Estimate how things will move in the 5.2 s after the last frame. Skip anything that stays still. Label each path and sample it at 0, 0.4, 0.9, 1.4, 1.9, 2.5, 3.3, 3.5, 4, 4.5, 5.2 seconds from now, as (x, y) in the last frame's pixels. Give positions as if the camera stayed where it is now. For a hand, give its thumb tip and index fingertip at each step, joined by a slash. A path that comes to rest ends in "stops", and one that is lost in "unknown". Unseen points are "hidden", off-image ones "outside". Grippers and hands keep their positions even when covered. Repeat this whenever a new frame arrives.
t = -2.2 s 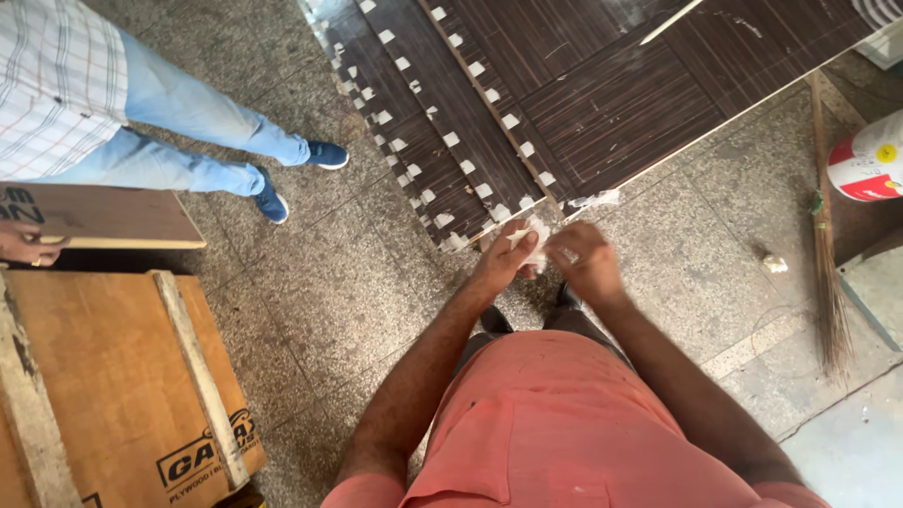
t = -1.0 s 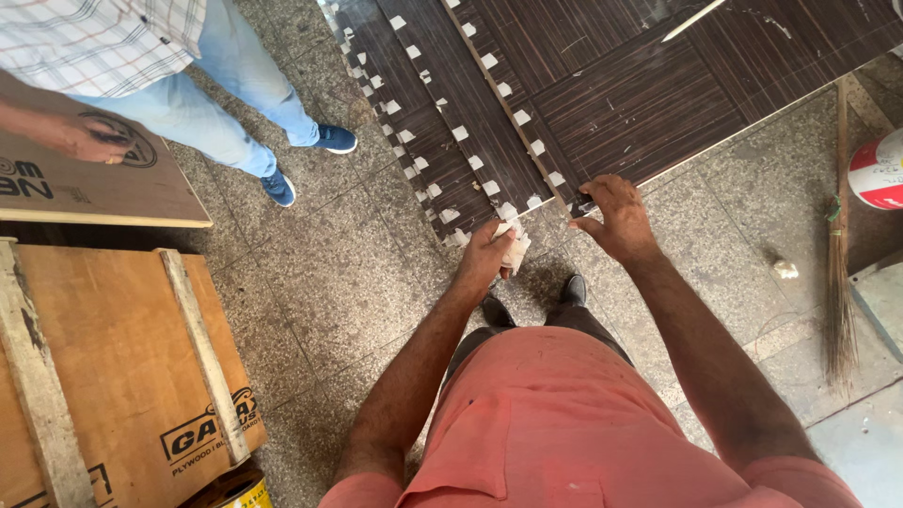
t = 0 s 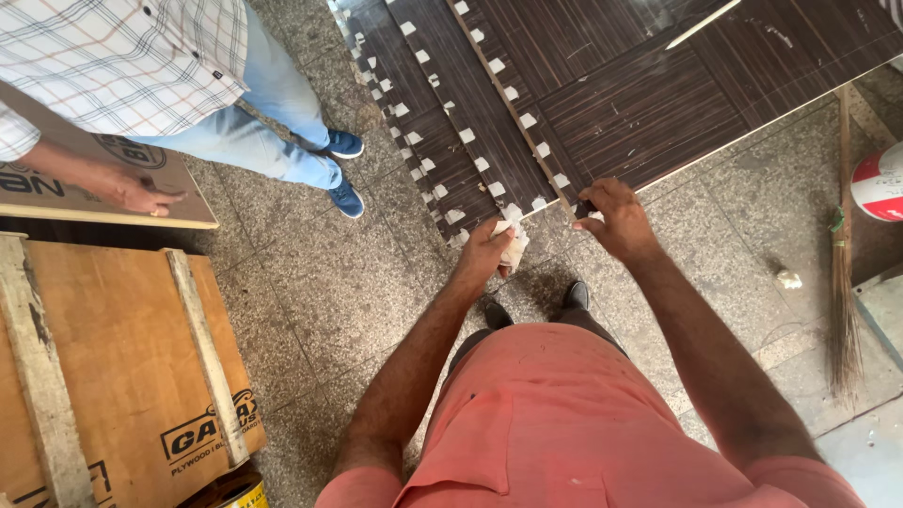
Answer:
crumpled masking tape wad: (511, 246) (509, 247) (507, 246) (501, 244) (515, 245) (556, 229) (532, 271) (543, 271) (558, 271) (496, 271) (499, 264)
strip of masking tape: hidden hidden hidden hidden (626, 206) (620, 206) (616, 225) hidden hidden hidden hidden
left hand: (510, 234)/(513, 227) (509, 234)/(513, 232) (508, 231)/(511, 228) (500, 231)/(505, 229) (516, 232)/(517, 229) (572, 212)/(551, 210) (538, 258)/(539, 261) (544, 265)/(545, 255) (552, 259)/(557, 255) (497, 260)/(500, 259) (498, 252)/(496, 243)
right hand: (574, 225)/(582, 196) (572, 226)/(580, 199) (585, 202)/(589, 196) (593, 196)/(593, 196) (575, 223)/(575, 230) (579, 247)/(582, 246) (610, 218)/(613, 228) (611, 274)/(612, 283) (575, 268)/(578, 266) (572, 228)/(574, 230) (587, 222)/(588, 230)

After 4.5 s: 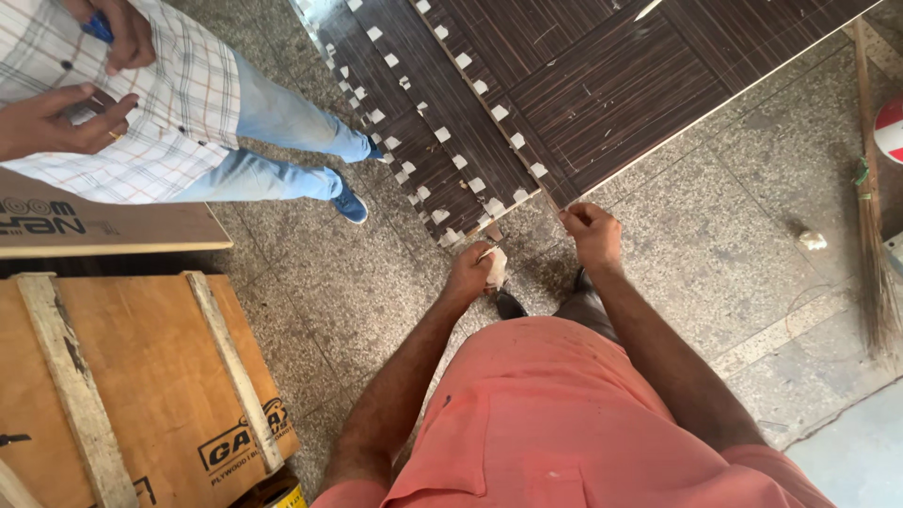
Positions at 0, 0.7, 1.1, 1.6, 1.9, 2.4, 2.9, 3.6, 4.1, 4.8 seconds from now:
crumpled masking tape wad: (494, 267) (495, 259) (531, 220) (537, 121) (499, 114) (525, 109) (487, 111) (429, 118) (418, 78) outside
dark brown laminated door panel with wavy stripe: (614, 59) (614, 59) (614, 59) (614, 59) outside outside outside outside outside outside
left hand: (492, 255)/(497, 253) (492, 248)/(490, 239) (539, 219)/(549, 227) (538, 132)/(538, 112) (488, 102)/(497, 99) (519, 95)/(528, 97) (495, 100)/(503, 103) (440, 97)/(448, 93) (433, 60)/(434, 65) outside
right hand: (563, 216)/(566, 218) (578, 208)/(579, 217) (542, 240)/(544, 236) (571, 124)/(576, 106) (638, 157)/(655, 148) (630, 169)/(624, 171) (664, 156)/(649, 175) (611, 218)/(602, 229) (557, 164)/(552, 170) (508, 170)/(512, 169)

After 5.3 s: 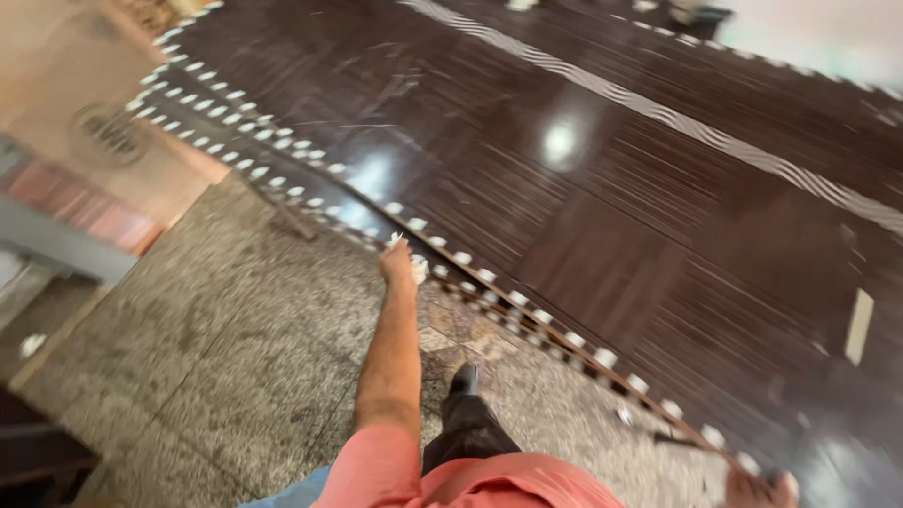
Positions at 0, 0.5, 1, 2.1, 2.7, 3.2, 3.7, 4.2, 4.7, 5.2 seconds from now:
crumpled masking tape wad: (416, 267) (386, 218) (386, 221) (402, 281) (481, 199) (395, 189) (421, 217) stops
cream pencil: (859, 326) (859, 326) (859, 326) (859, 326) (859, 326) (724, 292) (223, 174) (107, 140) (55, 34) (41, 23)
dark brown laminated door panel with wavy stripe: (550, 162) (495, 132) (495, 144) (461, 107) stops
left hand: (404, 232)/(408, 238) (376, 180)/(376, 192) (376, 184)/(377, 189) (404, 261)/(406, 260) (483, 216)/(493, 186) (368, 196)/(365, 190) (96, 153)/(83, 126) outside outside (18, 29)/(26, 27)
right hand: (759, 456)/(742, 438) (653, 343)/(642, 332) (644, 366)/(634, 351) (744, 487)/(729, 498) unknown

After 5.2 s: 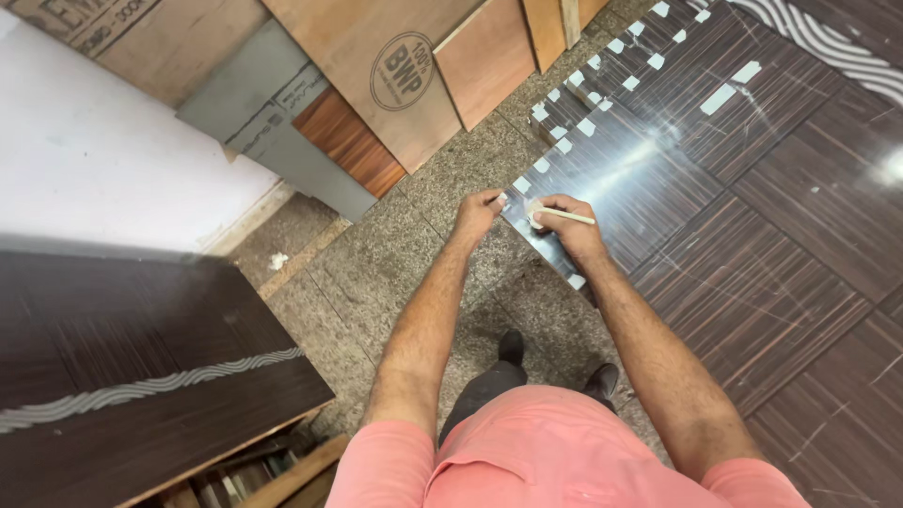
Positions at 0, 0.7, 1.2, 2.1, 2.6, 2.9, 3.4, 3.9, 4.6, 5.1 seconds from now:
cream pencil: (564, 214) (516, 204) (508, 190) (598, 270) (700, 372) (807, 486) outside outside outside outside
left hand: (504, 201)/(507, 193) (462, 194)/(466, 187) (463, 189)/(467, 185) (494, 200)/(497, 190) (637, 325)/(650, 318) (681, 367)/(696, 356) (730, 434)/(749, 421) outside outside outside
right hand: (539, 214)/(536, 208) (470, 202)/(471, 203) (472, 185)/(471, 182) (574, 267)/(570, 260) (702, 376)/(699, 366) outside/(832, 500) outside outside outside outside

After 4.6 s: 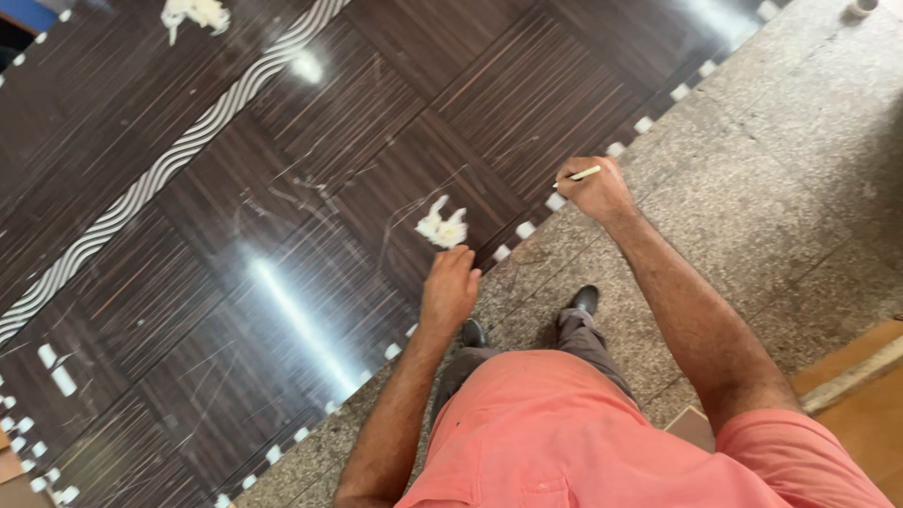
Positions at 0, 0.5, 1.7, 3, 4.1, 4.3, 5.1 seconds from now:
cream pencil: (578, 175) (706, 69) outside outside outside stops
left hand: (478, 272)/(472, 251) (642, 121)/(628, 112) outside outside outside outside outside
right hand: (563, 181)/(562, 179) (775, 17)/(768, 17) outside outside outside outside outside

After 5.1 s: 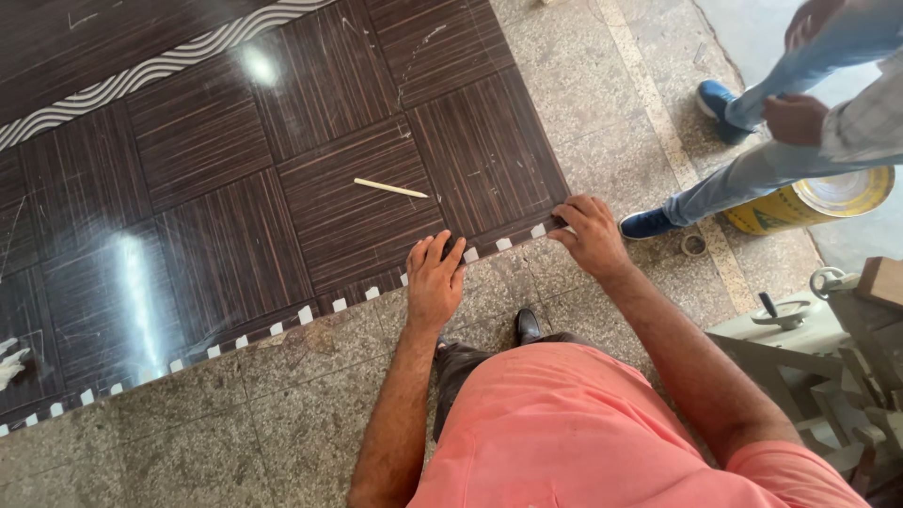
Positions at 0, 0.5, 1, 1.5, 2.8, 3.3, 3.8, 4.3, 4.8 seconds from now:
left hand: (463, 267)/(462, 239) (463, 270)/(463, 242) (494, 273)/(490, 242) (470, 276)/(459, 247) (511, 267)/(500, 238) (526, 257)/(514, 228) (511, 260)/(499, 233) (465, 276)/(451, 251) (395, 263)/(381, 252)
right hand: (550, 234)/(557, 213) (574, 217)/(572, 223) (597, 211)/(598, 216) (569, 221)/(569, 227) (560, 233)/(565, 221) (564, 237)/(566, 221) (554, 240)/(556, 224) (531, 242)/(535, 235) (525, 240)/(522, 242)

